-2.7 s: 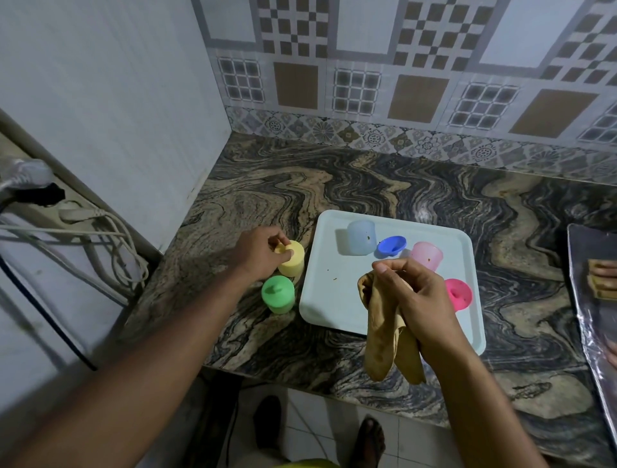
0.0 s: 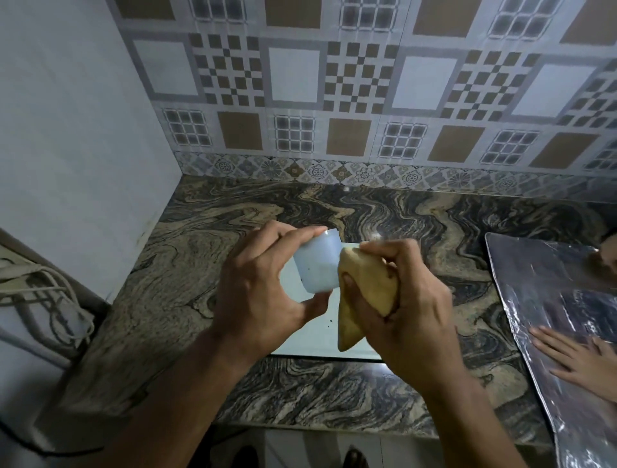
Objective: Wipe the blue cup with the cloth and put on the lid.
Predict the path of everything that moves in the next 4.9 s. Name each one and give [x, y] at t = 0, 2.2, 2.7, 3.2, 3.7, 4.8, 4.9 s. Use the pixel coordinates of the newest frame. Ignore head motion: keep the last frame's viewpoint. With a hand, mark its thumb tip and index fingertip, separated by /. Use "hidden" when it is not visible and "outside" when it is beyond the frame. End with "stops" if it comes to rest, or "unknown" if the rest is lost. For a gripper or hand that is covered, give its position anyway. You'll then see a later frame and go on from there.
yellow cloth: [364, 288] [374, 260] [395, 241] [377, 267] [386, 244] [392, 243] [398, 252]
translucent blue cup: [319, 261] [334, 247] [345, 246] [340, 233] [338, 237] [330, 228] [322, 225]
left hand: [330, 289]/[316, 227] [338, 272]/[321, 218] [342, 278]/[314, 221] [351, 262]/[320, 201] [343, 270]/[312, 212] [334, 263]/[304, 204] [326, 258]/[297, 200]
right hand: [348, 277]/[368, 249] [358, 233]/[366, 210] [381, 217]/[393, 199] [435, 325]/[457, 288] [372, 219]/[383, 200] [384, 220]/[397, 203] [389, 228]/[407, 208]

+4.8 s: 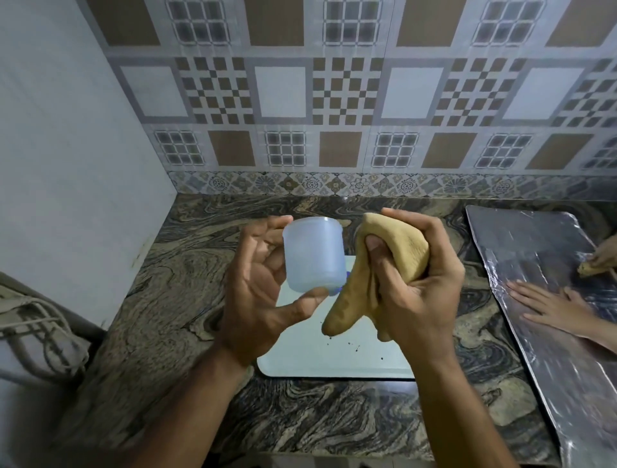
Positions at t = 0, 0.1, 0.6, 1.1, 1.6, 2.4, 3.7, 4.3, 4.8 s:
yellow cloth: [381, 265] [387, 275] [383, 287] [367, 264] [361, 274] [367, 279] [371, 286] [343, 296] [360, 304]
translucent blue cup: [314, 255] [305, 251] [307, 241] [306, 248] [310, 248] [320, 258] [326, 272] [303, 251] [249, 272]
left hand: [321, 289]/[289, 228] [313, 284]/[282, 224] [313, 264]/[289, 219] [319, 269]/[301, 242] [333, 277]/[297, 251] [329, 268]/[310, 228] [329, 306]/[317, 241] [303, 268]/[292, 242] [259, 282]/[244, 260]
right hand: [372, 241]/[384, 224] [377, 250]/[394, 230] [375, 263]/[396, 241] [357, 244]/[369, 228] [346, 260]/[359, 235] [353, 261]/[369, 244] [359, 269]/[370, 245] [336, 273]/[346, 257] [352, 278]/[363, 263]

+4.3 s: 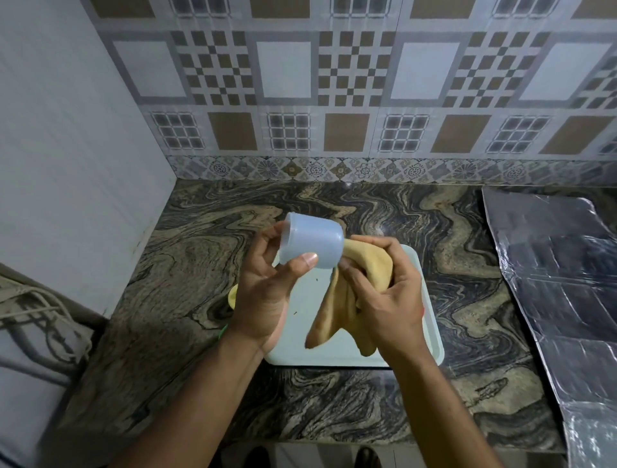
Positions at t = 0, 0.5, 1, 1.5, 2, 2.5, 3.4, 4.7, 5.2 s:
yellow cloth: [352, 288] [369, 295] [402, 311] [439, 340] [418, 323] [375, 284] [405, 286] [417, 241] [388, 288]
translucent blue cup: [312, 241] [253, 261] [251, 271] stops
blue spouted lid: [341, 273] [341, 273] [341, 273] [360, 266] [374, 250] [371, 311] [367, 347] hidden [387, 360]
left hand: [311, 258]/[298, 231] [263, 270]/[247, 248] [284, 261]/[265, 239] [347, 277]/[346, 274] [326, 258]/[329, 252] [335, 290]/[335, 286] [315, 291]/[313, 287] [345, 293]/[347, 270] [332, 274]/[341, 253]
right hand: [345, 264]/[356, 246] [361, 268]/[373, 252] [396, 287]/[408, 274] [430, 315]/[443, 301] [416, 301]/[427, 281] [367, 263]/[386, 251] [404, 264]/[426, 246] [398, 231]/[415, 213] [379, 270]/[400, 251]

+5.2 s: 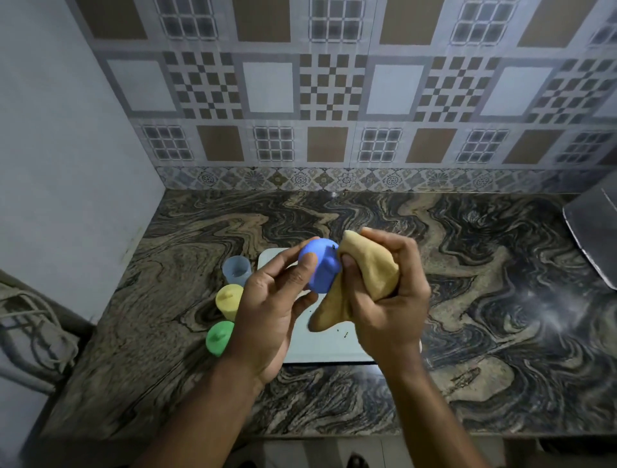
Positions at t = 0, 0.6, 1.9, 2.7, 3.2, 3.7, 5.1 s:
yellow cloth: [359, 272] [356, 272] [375, 242] [359, 286] [350, 287] [332, 304] [325, 303]
blue spouted lid: [319, 264] [317, 262] [320, 275] [324, 253] [292, 251] [309, 269] [238, 264]
left hand: [309, 261]/[318, 245] [309, 266]/[315, 252] [309, 270]/[324, 265] [310, 251]/[305, 252] [293, 265]/[309, 249] [297, 278]/[294, 273] [237, 263]/[229, 260]
right hand: [350, 257]/[367, 239] [344, 257]/[356, 239] [360, 229]/[370, 210] [349, 259]/[357, 239] [338, 266]/[347, 245] [316, 281]/[324, 262] [311, 291]/[320, 271]

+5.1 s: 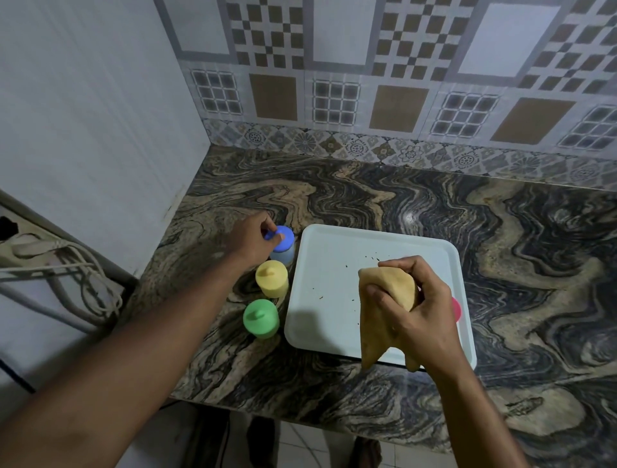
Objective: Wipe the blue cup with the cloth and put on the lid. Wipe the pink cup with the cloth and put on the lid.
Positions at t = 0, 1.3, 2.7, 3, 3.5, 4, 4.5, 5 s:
yellow cloth: [384, 309] [502, 380] [514, 280] [470, 321] [477, 277] [459, 322] [453, 278] [452, 328]
translucent pink cup: hidden [410, 276] [387, 273] [387, 265] [392, 273] [392, 251] [386, 278] [381, 248]
left hand: [281, 238]/[273, 234] [404, 297]/[414, 256] [392, 309]/[364, 239] [394, 299]/[362, 233] [396, 318]/[359, 248] [399, 294]/[353, 218] [394, 308]/[363, 241] [392, 299]/[344, 222]
right hand: [368, 291]/[382, 271] [492, 347]/[516, 338] [514, 248]/[551, 238] [465, 293]/[498, 272] [469, 242]/[498, 231] [454, 294]/[497, 275] [436, 241]/[465, 226] [447, 294]/[496, 279]

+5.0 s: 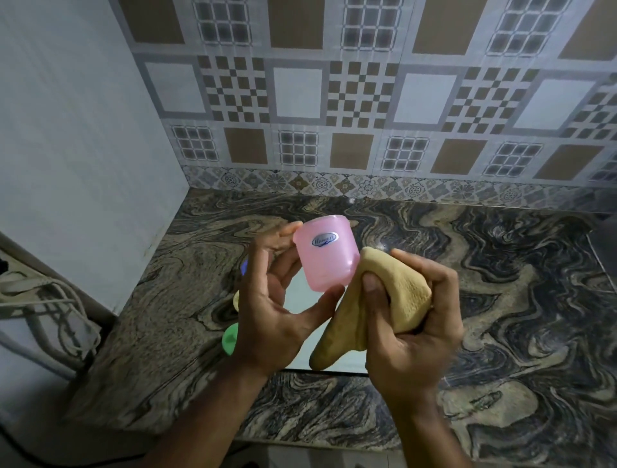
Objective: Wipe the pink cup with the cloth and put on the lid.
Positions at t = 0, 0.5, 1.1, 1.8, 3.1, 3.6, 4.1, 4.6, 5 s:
yellow cloth: [376, 301] [376, 295] [383, 297] [398, 257] [381, 283] [387, 282] [388, 269] [391, 280] [383, 269]
translucent pink cup: [327, 252] [326, 262] [329, 264] [333, 261] [316, 223] [335, 241] [328, 251] [333, 251] [323, 254]
left hand: [339, 292]/[297, 234] [360, 291]/[319, 228] [344, 293]/[316, 236] [332, 298]/[308, 239] [329, 260]/[285, 212] [349, 274]/[315, 212] [335, 292]/[295, 233] [343, 278]/[315, 218] [332, 293]/[291, 235]
right hand: [370, 276]/[401, 261] [365, 276]/[386, 258] [371, 273]/[392, 261] [386, 237]/[407, 223] [372, 263]/[391, 246] [371, 264]/[394, 245] [379, 246]/[396, 232] [377, 262]/[399, 241] [371, 248]/[388, 229]

